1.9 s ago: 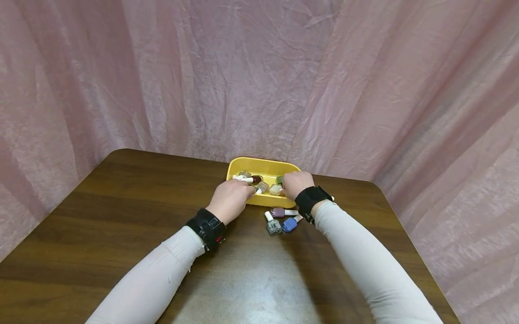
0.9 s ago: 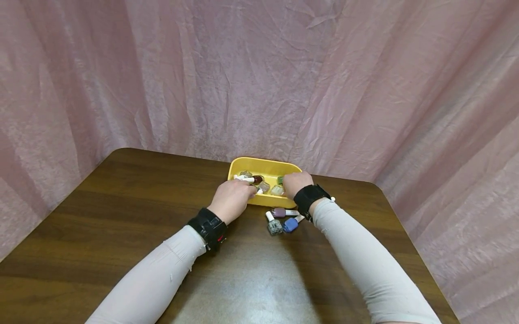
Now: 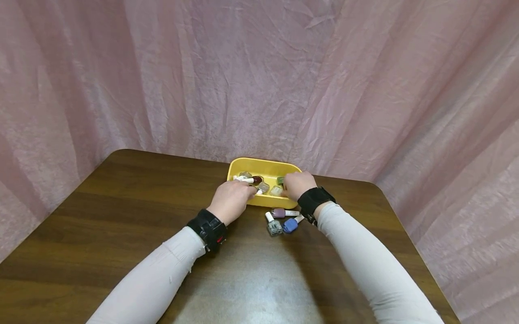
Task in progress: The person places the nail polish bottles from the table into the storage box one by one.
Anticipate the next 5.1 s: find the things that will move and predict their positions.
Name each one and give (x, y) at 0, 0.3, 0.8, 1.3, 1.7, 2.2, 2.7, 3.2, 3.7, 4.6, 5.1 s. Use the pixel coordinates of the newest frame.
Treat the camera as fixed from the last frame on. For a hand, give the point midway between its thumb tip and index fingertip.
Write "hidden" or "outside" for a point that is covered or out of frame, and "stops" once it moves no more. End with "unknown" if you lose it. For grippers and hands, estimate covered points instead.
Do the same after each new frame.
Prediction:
right hand: (283, 194) (283, 194) (281, 189) (281, 183) (284, 185) (297, 191) (310, 196) (323, 199) (334, 199) (330, 201) (329, 205)

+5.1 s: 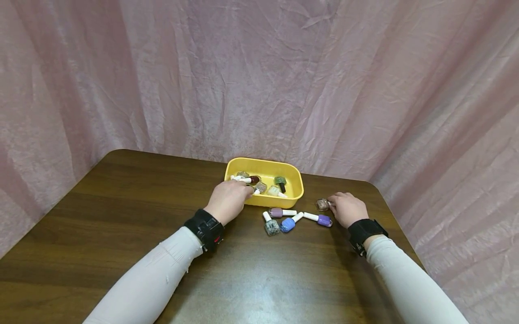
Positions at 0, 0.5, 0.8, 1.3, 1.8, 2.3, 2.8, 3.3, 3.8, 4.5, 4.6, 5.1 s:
pink glitter nail polish bottle: (324, 204) (324, 205) (324, 205) (324, 205) (325, 203) (320, 202) (312, 197) (301, 191) (290, 185) (277, 178) (275, 177) (270, 177)
right hand: (326, 204) (327, 207) (327, 209) (328, 210) (328, 208) (324, 207) (316, 202) (304, 196) (294, 188) (282, 185) (280, 184) (276, 184)

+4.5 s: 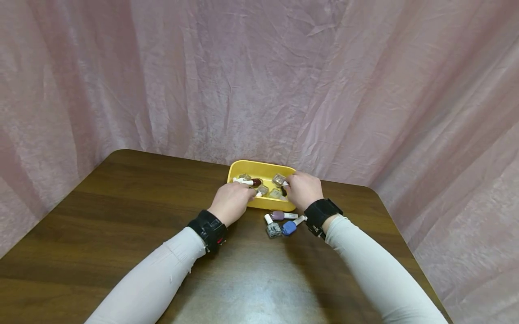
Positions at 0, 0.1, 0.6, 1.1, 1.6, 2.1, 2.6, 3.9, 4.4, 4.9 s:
pink glitter nail polish bottle: (280, 181) (278, 180) (272, 179) stops
right hand: (284, 187) (282, 187) (278, 187) (276, 187) (276, 187) (275, 186) (274, 185) (276, 179) (281, 182) (290, 189)

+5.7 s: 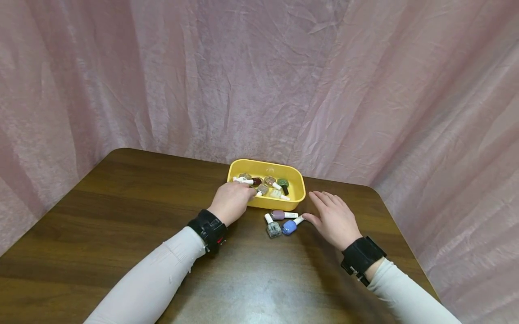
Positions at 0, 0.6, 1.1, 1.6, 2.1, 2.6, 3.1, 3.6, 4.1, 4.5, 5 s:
purple nail polish bottle: hidden (318, 221) (318, 221) (320, 221) (320, 221) (320, 222) (321, 222) (324, 221) (324, 213) (319, 204) hidden
right hand: (304, 204) (308, 214) (311, 218) (315, 220) (316, 222) (318, 223) (319, 225) (321, 223) (322, 214) (316, 204) unknown

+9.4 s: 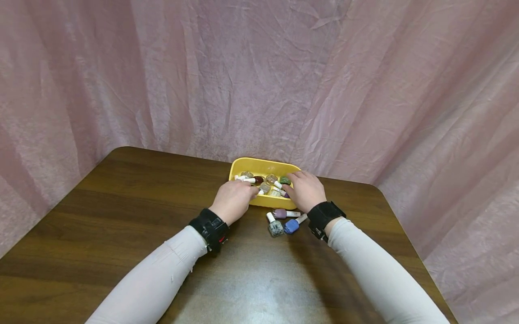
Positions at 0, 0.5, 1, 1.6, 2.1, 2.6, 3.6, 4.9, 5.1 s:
right hand: (282, 182) (286, 185) (290, 189) (292, 199) (293, 208) (290, 219) (284, 229) (289, 231) (290, 231)

